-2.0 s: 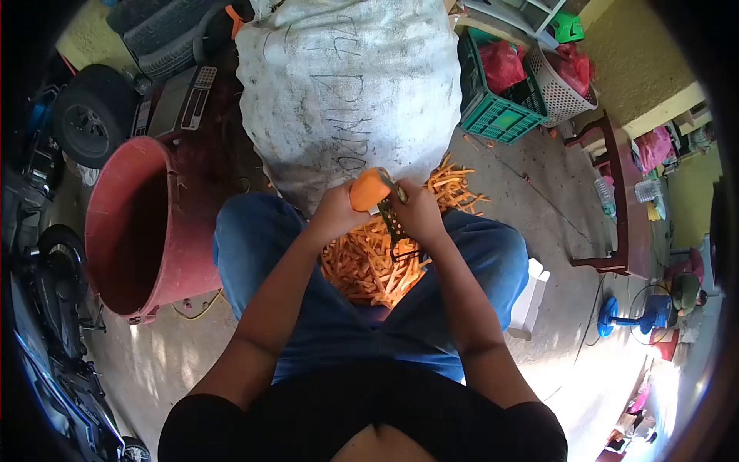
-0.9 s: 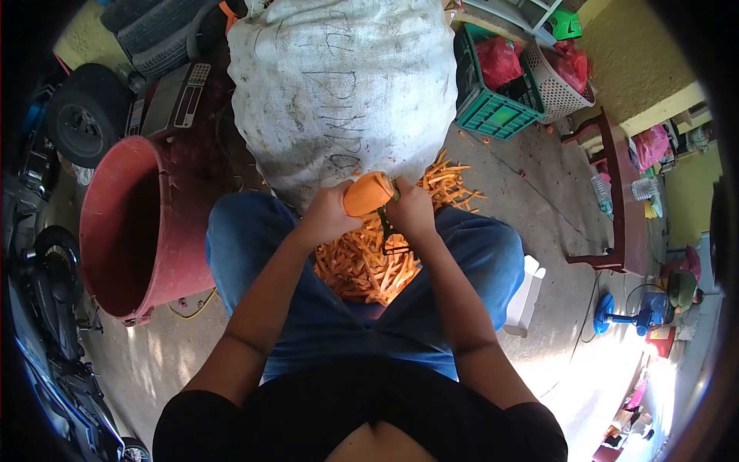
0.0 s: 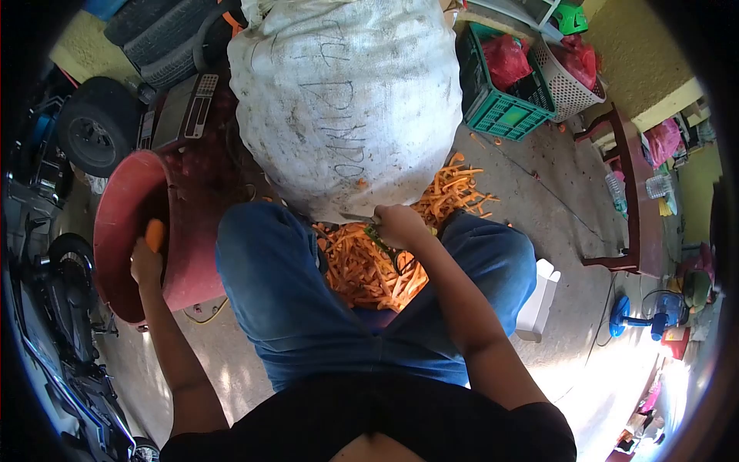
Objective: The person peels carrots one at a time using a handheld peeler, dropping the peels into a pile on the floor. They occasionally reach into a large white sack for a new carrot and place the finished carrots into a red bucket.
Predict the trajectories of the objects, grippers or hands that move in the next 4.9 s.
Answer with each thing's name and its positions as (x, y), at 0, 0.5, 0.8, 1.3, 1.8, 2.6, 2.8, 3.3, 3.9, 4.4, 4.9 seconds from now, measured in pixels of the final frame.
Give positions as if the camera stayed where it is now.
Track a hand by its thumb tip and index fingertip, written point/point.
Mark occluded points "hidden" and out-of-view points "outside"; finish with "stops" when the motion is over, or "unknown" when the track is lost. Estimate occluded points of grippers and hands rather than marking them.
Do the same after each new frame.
orange carrot: hidden hidden hidden hidden hidden (226, 69) (340, 197) (380, 236) (375, 231) (383, 240) (370, 238)
green handheld peeler: (381, 239) (381, 226) (382, 224) (376, 230) (374, 226) (392, 221) (412, 195) (384, 213) (424, 178) (455, 173) (373, 208)
small knife: (361, 218) (362, 211) (358, 210) hidden hidden (381, 193) (432, 156) (420, 174) (461, 164) (486, 166) (415, 173)
left hand: (153, 244)/(142, 232) outside outside/(331, 3) (349, 4)/(342, 17) (361, 10)/(357, 9) (178, 25)/outside (330, 161)/(350, 165) (372, 203)/(390, 210) (374, 206)/(387, 214) (381, 218)/(395, 234) (370, 202)/(383, 206)
right hand: (384, 227)/(383, 220) (386, 218)/(385, 211) (386, 216)/(386, 206) (383, 220)/(382, 209) (380, 215)/(375, 208) (386, 197)/(388, 192) (419, 163)/(413, 171) (400, 178)/(396, 186) (445, 155)/(436, 162) (479, 153)/(474, 162) (392, 173)/(385, 179)

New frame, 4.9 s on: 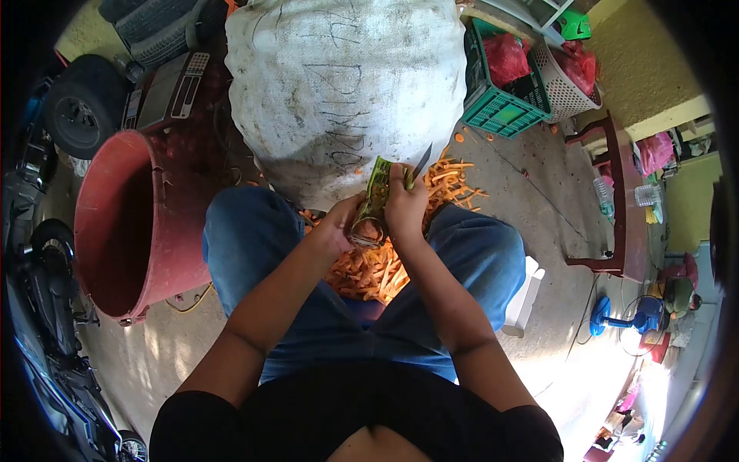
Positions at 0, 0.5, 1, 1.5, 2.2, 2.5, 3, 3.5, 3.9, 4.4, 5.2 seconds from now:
orange carrot: (367, 230) (371, 226) (369, 215) (368, 230) (368, 211) (367, 232) (367, 207) (382, 241) (369, 225) (374, 210) (381, 222)
green handheld peeler: (374, 200) (379, 198) (447, 167) (373, 200) (409, 177) (371, 202) (412, 176) (455, 165) (376, 194) (445, 163) (460, 163)
small knife: (419, 166) (426, 164) (489, 160) (412, 165) (454, 163) (402, 177) (457, 163) (486, 163) (417, 167) (487, 155) (492, 162)
left hand: (369, 192)/(383, 198) (369, 191)/(384, 197) (371, 190)/(390, 201) (368, 193)/(382, 199) (369, 188)/(386, 202) (360, 191)/(377, 198) (366, 184)/(382, 196) (379, 213)/(392, 228) (366, 185)/(384, 196) (367, 192)/(384, 210) (374, 205)/(391, 226)
right hand: (396, 165)/(387, 171) (400, 164)/(393, 168) (475, 149)/(464, 157) (390, 166)/(384, 172) (436, 154)/(422, 164) (390, 169)/(389, 174) (436, 152)/(428, 158) (481, 152)/(472, 159) (401, 163)/(396, 167) (471, 149)/(460, 153) (483, 150)/(473, 156)

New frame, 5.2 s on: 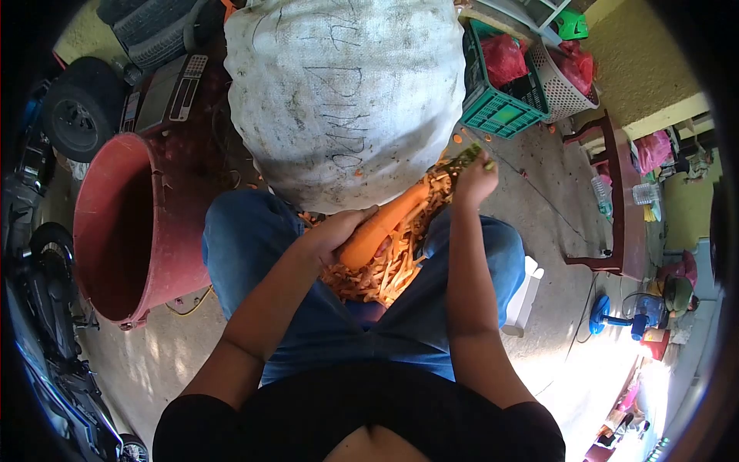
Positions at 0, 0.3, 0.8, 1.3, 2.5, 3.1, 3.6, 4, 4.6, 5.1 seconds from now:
orange carrot: (382, 224) (366, 216) (386, 224) (373, 226) (367, 234) (368, 228) (381, 211) (391, 225) (381, 222) (380, 226)
green handheld peeler: (460, 164) (388, 189) (462, 161) (407, 174) (376, 199) (381, 194) (449, 162) (457, 161) (418, 167) (382, 205)
small knife: (491, 163) (437, 170) (493, 162) (448, 162) (413, 175) (418, 178) (488, 164) (489, 163) (452, 162) (424, 178)
left hand: (375, 207)/(392, 228) (362, 188)/(383, 198) (373, 210)/(387, 220) (368, 199)/(391, 214) (366, 193)/(384, 206) (370, 194)/(388, 203) (376, 200)/(391, 215) (384, 212)/(398, 224) (375, 203)/(391, 215) (366, 192)/(389, 203)
right hand: (482, 151)/(473, 158) (413, 162)/(407, 166) (482, 148)/(473, 154) (432, 154)/(427, 160) (399, 168)/(397, 170) (404, 166)/(400, 170) (472, 149)/(462, 153) (483, 148)/(474, 157) (442, 149)/(438, 154) (406, 171)/(404, 175)

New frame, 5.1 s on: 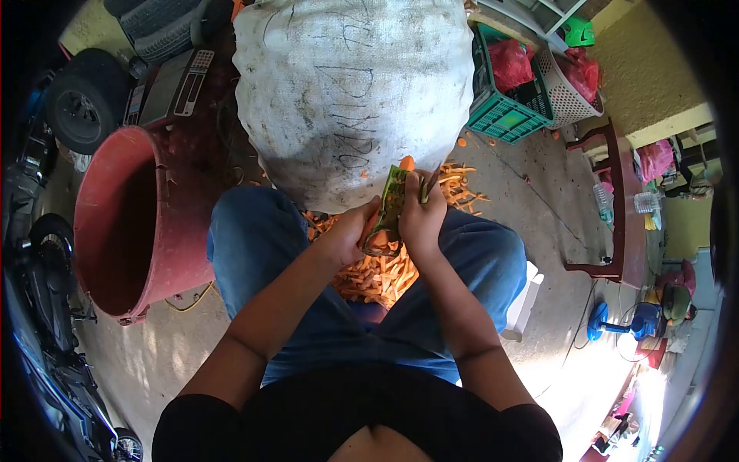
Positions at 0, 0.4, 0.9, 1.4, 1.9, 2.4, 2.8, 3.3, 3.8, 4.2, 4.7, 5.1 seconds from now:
orange carrot: (386, 228) (402, 230) (390, 192) (388, 191) (395, 225) (375, 207) (374, 195) (402, 238) (379, 197) (383, 201) (376, 199) (376, 204)
green handheld peeler: (389, 207) (495, 173) (419, 216) (411, 229) (409, 249) (390, 234) (404, 225) (392, 201) (379, 236) (400, 229) (398, 238) (394, 240)
small knife: (432, 181) (540, 169) (417, 181) (402, 188) (400, 188) (398, 188) (397, 188) (391, 183) (388, 171) (410, 182) (391, 199) (386, 202)
left hand: (373, 194)/(396, 205) (396, 223)/(404, 235) (391, 202)/(382, 205) (388, 203)/(378, 200) (402, 240)/(404, 218) (383, 204)/(388, 197) (382, 195)/(376, 199) (410, 248)/(406, 235) (379, 203)/(380, 182) (378, 221)/(375, 197) (376, 221)/(372, 202) (373, 226)/(370, 207)
right hand: (414, 174)/(411, 178) (522, 157)/(510, 158) (418, 189)/(423, 183) (400, 196)/(403, 191) (381, 213)/(382, 209) (377, 195)/(376, 201) (399, 196)/(404, 190) (394, 194)/(401, 192) (371, 196)/(363, 190) (398, 183)/(396, 180) (395, 209)/(403, 205) (397, 214)/(403, 208)

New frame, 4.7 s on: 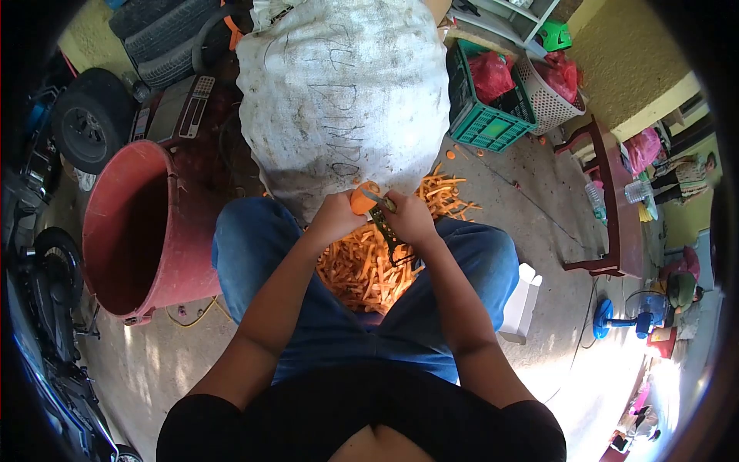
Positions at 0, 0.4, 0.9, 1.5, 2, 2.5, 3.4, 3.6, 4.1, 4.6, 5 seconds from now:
orange carrot: (365, 199) (365, 203) (378, 246) (151, 214) hidden hidden hidden hidden hidden hidden hidden
orange carrot: hidden hidden hidden hidden hidden hidden hidden hidden hidden outside (365, 199)
green handheld peeler: (388, 233) (385, 236) (388, 218) (396, 237) (405, 220) (401, 209) (402, 209) (397, 205) (396, 199) (402, 203) (421, 179)
small knife: (379, 199) (375, 201) (393, 208) (374, 209) (384, 189) (376, 182) (377, 179) (372, 175) (371, 169) (380, 173) (453, 154)
left hand: (366, 217)/(362, 201) (363, 222)/(361, 206) (375, 276)/(386, 261) (146, 231)/(142, 214) outside (315, 29)/(312, 26) (351, 27)/(348, 33) (370, 44)/(362, 38) (366, 22)/(357, 13) outside (362, 177)/(382, 184)
right hand: (383, 207)/(390, 204) (385, 212)/(391, 206) (387, 211)/(390, 211) (380, 218)/(385, 215) (389, 199)/(391, 199) (390, 190)/(394, 190) (397, 189)/(395, 189) (395, 185)/(391, 185) (388, 180)/(387, 177) (388, 183)/(393, 181) (430, 154)/(422, 157)

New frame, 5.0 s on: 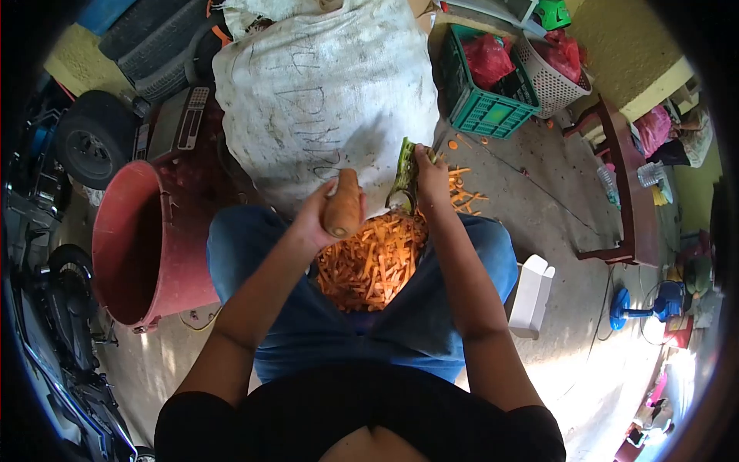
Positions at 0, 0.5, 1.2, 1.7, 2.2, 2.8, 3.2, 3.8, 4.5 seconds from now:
orange carrot: (343, 204) (363, 232) (377, 260) (359, 231) (360, 221) (375, 247) (354, 212) (361, 211) (361, 215)
green handheld peeler: (404, 178) (364, 207) (436, 163) (354, 202) (426, 163) (437, 162) (359, 197) (381, 178) (420, 158)
small knife: (436, 148) (397, 167) (461, 159) (382, 168) (459, 148) (468, 154) (393, 165) (416, 157) (456, 144)
left hand: (338, 182)/(360, 187) (357, 202)/(374, 204) (380, 232)/(391, 248) (356, 202)/(371, 208) (358, 199)/(377, 218) (371, 220)/(381, 241) (348, 190)/(368, 195) (353, 192)/(372, 202) (357, 200)/(378, 212)
right hand: (411, 149)/(404, 154) (375, 171)/(375, 178) (449, 148)/(450, 158) (366, 167)/(367, 174) (442, 144)/(442, 155) (455, 141)/(453, 150) (374, 162)/(374, 168) (398, 151)/(393, 162) (439, 142)/(434, 152)

